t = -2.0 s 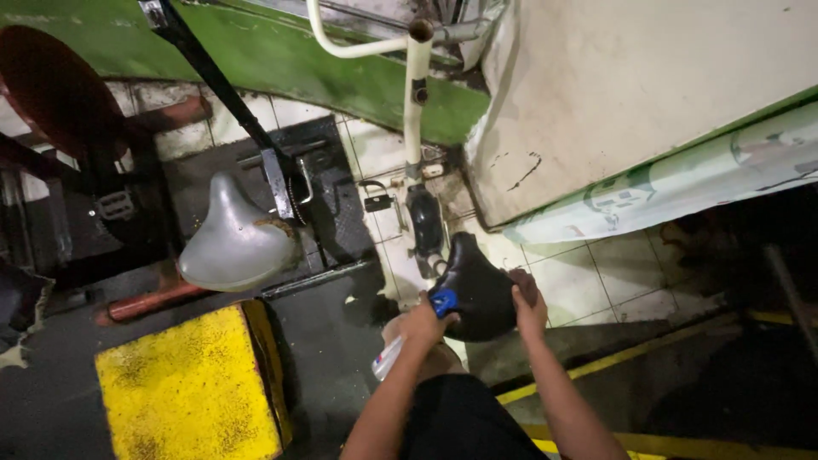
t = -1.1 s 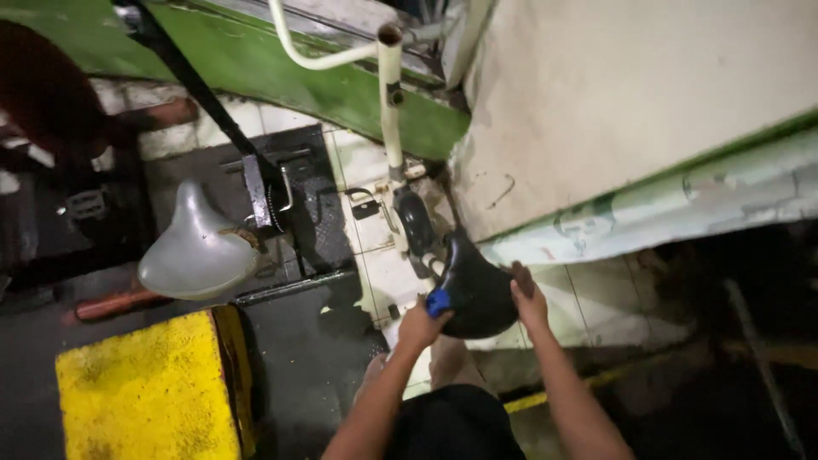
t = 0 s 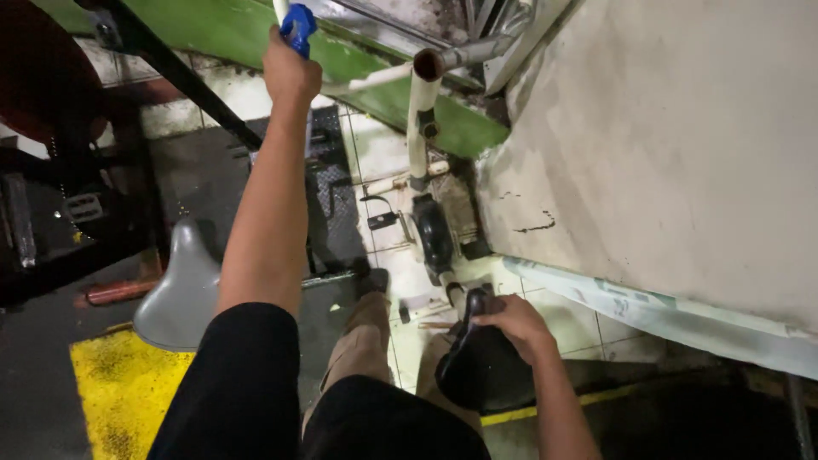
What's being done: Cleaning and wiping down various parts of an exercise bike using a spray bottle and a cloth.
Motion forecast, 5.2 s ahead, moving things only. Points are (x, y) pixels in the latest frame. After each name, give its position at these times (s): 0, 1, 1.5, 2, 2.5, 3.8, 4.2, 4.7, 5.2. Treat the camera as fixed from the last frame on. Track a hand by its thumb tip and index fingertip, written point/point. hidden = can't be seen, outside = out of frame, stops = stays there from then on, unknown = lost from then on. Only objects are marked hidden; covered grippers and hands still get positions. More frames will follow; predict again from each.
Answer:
spray bottle with blue nozzle: (298, 38) (304, 50) (304, 48) (337, 201) (319, 378) outside (116, 458) outside outside
brown cloth: (487, 304) (465, 324) (468, 323) (520, 360) (453, 374) outside (184, 446) (92, 389) (110, 342)
white exercise bike with black seat: (431, 230) (420, 234) (419, 234) (418, 242) stops
left hand: (310, 62)/(280, 30) (304, 74)/(281, 33) (303, 73)/(272, 21) (351, 191)/(319, 164) (334, 372)/(319, 350) outside/(166, 459) (131, 457)/(130, 439) (16, 416)/outside outside
right hand: (475, 324)/(479, 316) (447, 341)/(453, 328) (452, 338)/(465, 325) (532, 353)/(548, 335) (426, 416)/(431, 378) (212, 442)/(214, 422) (210, 414)/(207, 396) (141, 372)/(136, 328) (113, 370)/(105, 327)

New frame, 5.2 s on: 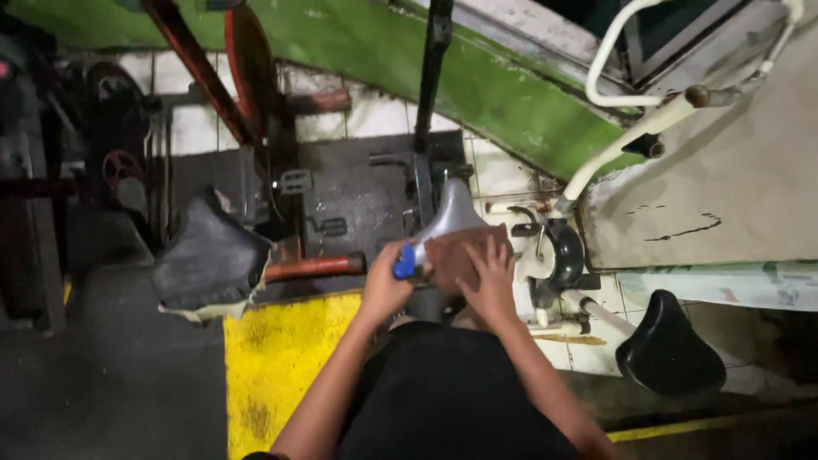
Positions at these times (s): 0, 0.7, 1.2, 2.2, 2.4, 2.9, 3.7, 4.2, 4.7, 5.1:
spray bottle with blue nozzle: (405, 266) (536, 324) (605, 353) (515, 318) (502, 318) (497, 311) (536, 328) (574, 342) (501, 302) (490, 297)
brown cloth: (463, 256) (461, 251) (470, 253) (342, 272) (331, 262) (433, 269) (442, 293) (465, 323) (371, 337) (351, 289)
left hand: (429, 266)/(416, 239) (487, 299)/(483, 238) (448, 286)/(456, 257) (383, 279)/(385, 272) (367, 274)/(368, 259) (384, 263)/(433, 244) (395, 275)/(444, 262) (425, 322)/(455, 303) (354, 357)/(353, 336) (312, 284)/(347, 260)
right hand: (456, 281)/(465, 241) (524, 307)/(562, 275) (602, 323)/(599, 299) (493, 282)/(490, 264) (486, 278)/(478, 263) (483, 265)/(477, 254) (522, 294)/(521, 269) (556, 309)/(544, 285) (484, 252)/(469, 257) (474, 243)/(465, 258)

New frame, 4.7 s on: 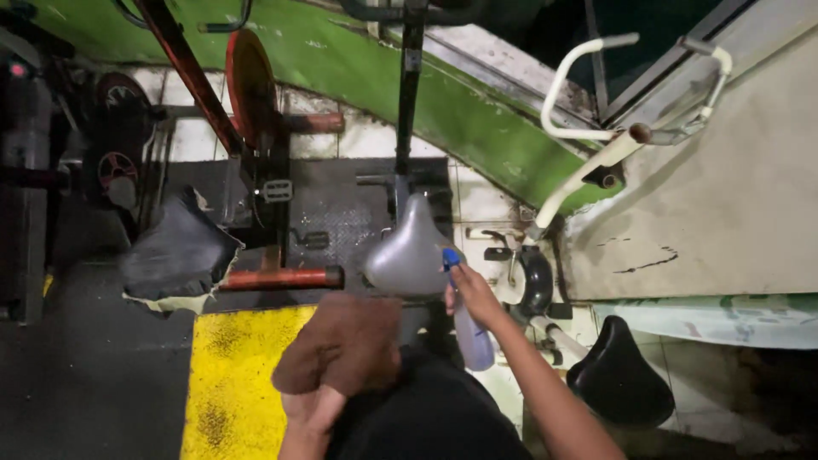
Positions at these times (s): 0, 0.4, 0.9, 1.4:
spray bottle with blue nozzle: (469, 319) (459, 314) (451, 341) (446, 263)
brown cloth: (343, 342) (326, 288) (297, 245) (291, 260)
left hand: (323, 359)/(326, 340) (291, 279)/(326, 262) (270, 229)/(307, 222) (276, 247)/(302, 239)
right hand: (456, 269)/(443, 275) (448, 261)/(440, 276) (437, 288)/(428, 302) (429, 213)/(425, 229)

